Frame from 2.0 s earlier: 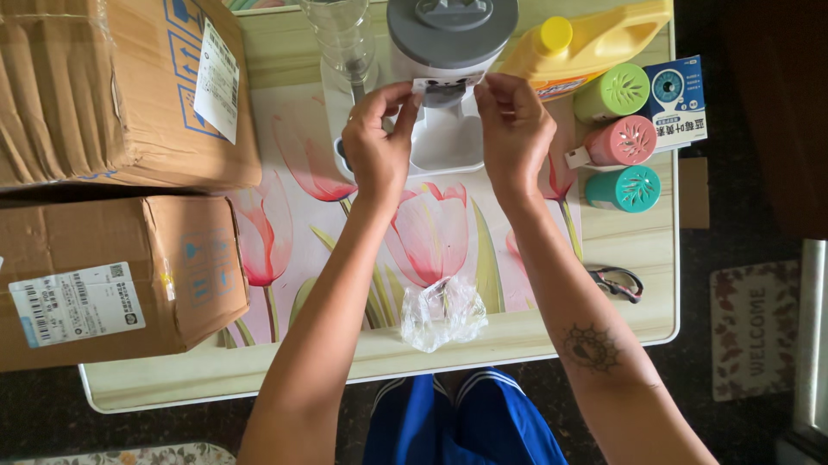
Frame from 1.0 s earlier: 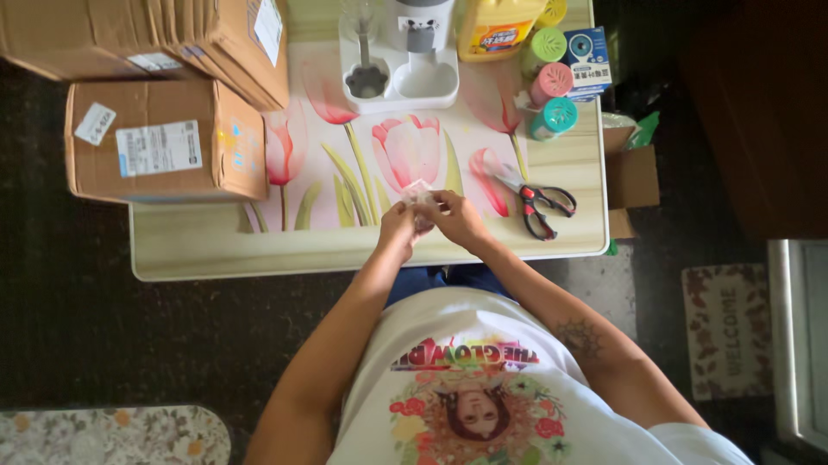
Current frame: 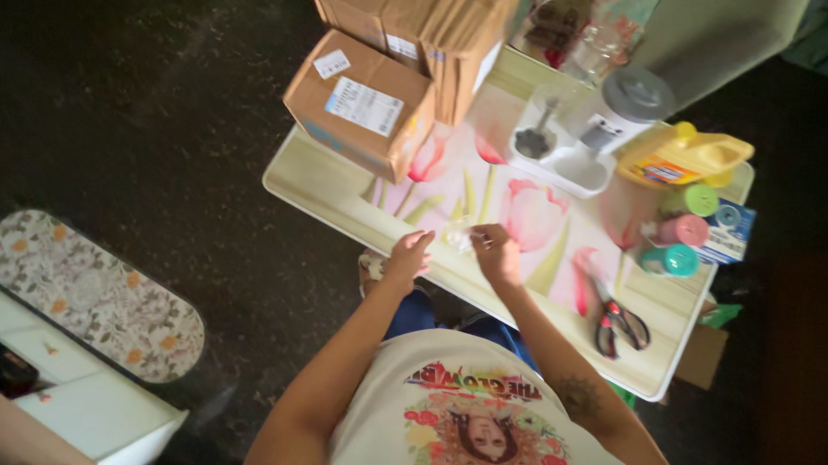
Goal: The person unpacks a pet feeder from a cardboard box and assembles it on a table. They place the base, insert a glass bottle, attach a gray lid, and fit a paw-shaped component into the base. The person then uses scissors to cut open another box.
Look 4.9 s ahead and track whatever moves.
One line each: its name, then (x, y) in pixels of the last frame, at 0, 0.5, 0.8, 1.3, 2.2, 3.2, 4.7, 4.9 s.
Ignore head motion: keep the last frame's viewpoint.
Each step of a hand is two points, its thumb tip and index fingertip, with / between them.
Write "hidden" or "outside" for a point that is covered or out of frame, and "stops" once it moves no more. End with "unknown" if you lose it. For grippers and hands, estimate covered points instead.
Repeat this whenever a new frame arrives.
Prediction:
crumpled clear plastic wrap: (459, 236) (530, 197) stops
small cardboard box with white labels: (360, 106) (412, 127) (413, 130) (429, 179) (556, 240) (560, 234) (623, 232) (624, 231)
black and red scissors: (611, 311) (611, 311) (611, 311) (611, 311) (611, 311) (609, 346) (596, 290) (595, 279)
left hand: (431, 235)/(427, 234) (339, 119)/(332, 115) (343, 125)/(339, 134) (363, 131)/(363, 137) (543, 224)/(542, 177) (499, 293)/(526, 270) (604, 238)/(610, 227) (607, 241)/(611, 231)
right hand: (473, 237)/(476, 229) (468, 150)/(486, 152) (470, 125)/(478, 122) (497, 201)/(507, 204) (610, 329)/(626, 329) (590, 352)/(583, 350) (602, 303)/(558, 281) (597, 293)/(562, 268)

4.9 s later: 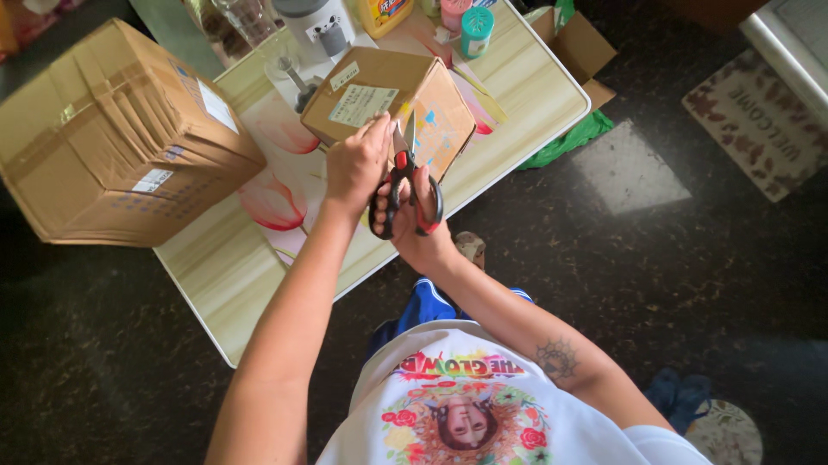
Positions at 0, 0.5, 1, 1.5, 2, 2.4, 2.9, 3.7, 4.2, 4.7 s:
small cardboard box with white labels: (386, 108) (387, 116) (383, 114) (398, 102) (397, 94) (390, 113) (408, 117) (399, 125) stops
black and red scissors: (405, 171) (409, 159) (420, 157) (460, 158) (471, 149) (479, 158) (493, 143) (491, 162) (474, 164) (466, 171)
left hand: (392, 127)/(388, 116) (398, 139)/(397, 134) (403, 144)/(400, 141) (431, 158)/(436, 125) (423, 170)/(427, 136) (450, 175)/(426, 145) (454, 175)/(448, 151) (454, 168)/(443, 156) (446, 169)/(438, 161) (449, 167)/(439, 162)
right hand: (429, 168)/(390, 189) (430, 159)/(394, 179) (450, 158)/(403, 176) (481, 175)/(430, 183) (484, 173)/(440, 183) (484, 173)/(467, 199) (506, 157)/(517, 186) (508, 159)/(512, 183) (488, 162)/(495, 190) (480, 172)/(489, 189)

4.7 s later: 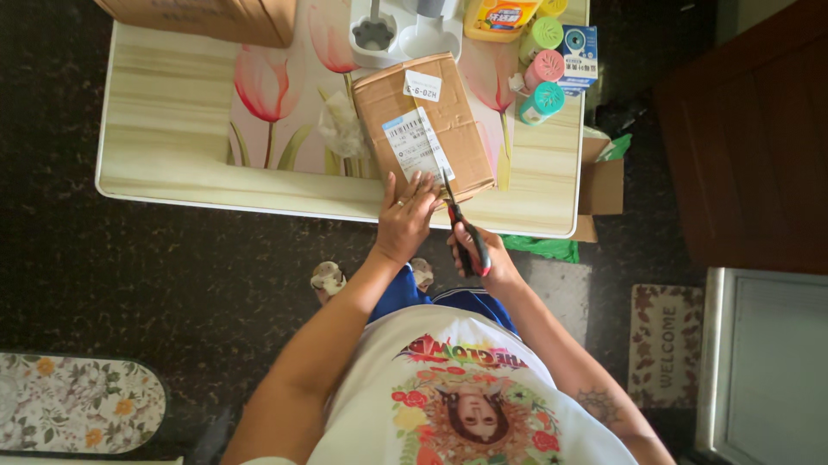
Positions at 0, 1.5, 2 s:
left hand: (438, 199)/(434, 189) (431, 203)/(434, 190) (428, 203)/(408, 167)
right hand: (459, 224)/(454, 241) (450, 212)/(456, 229) (468, 202)/(456, 231)

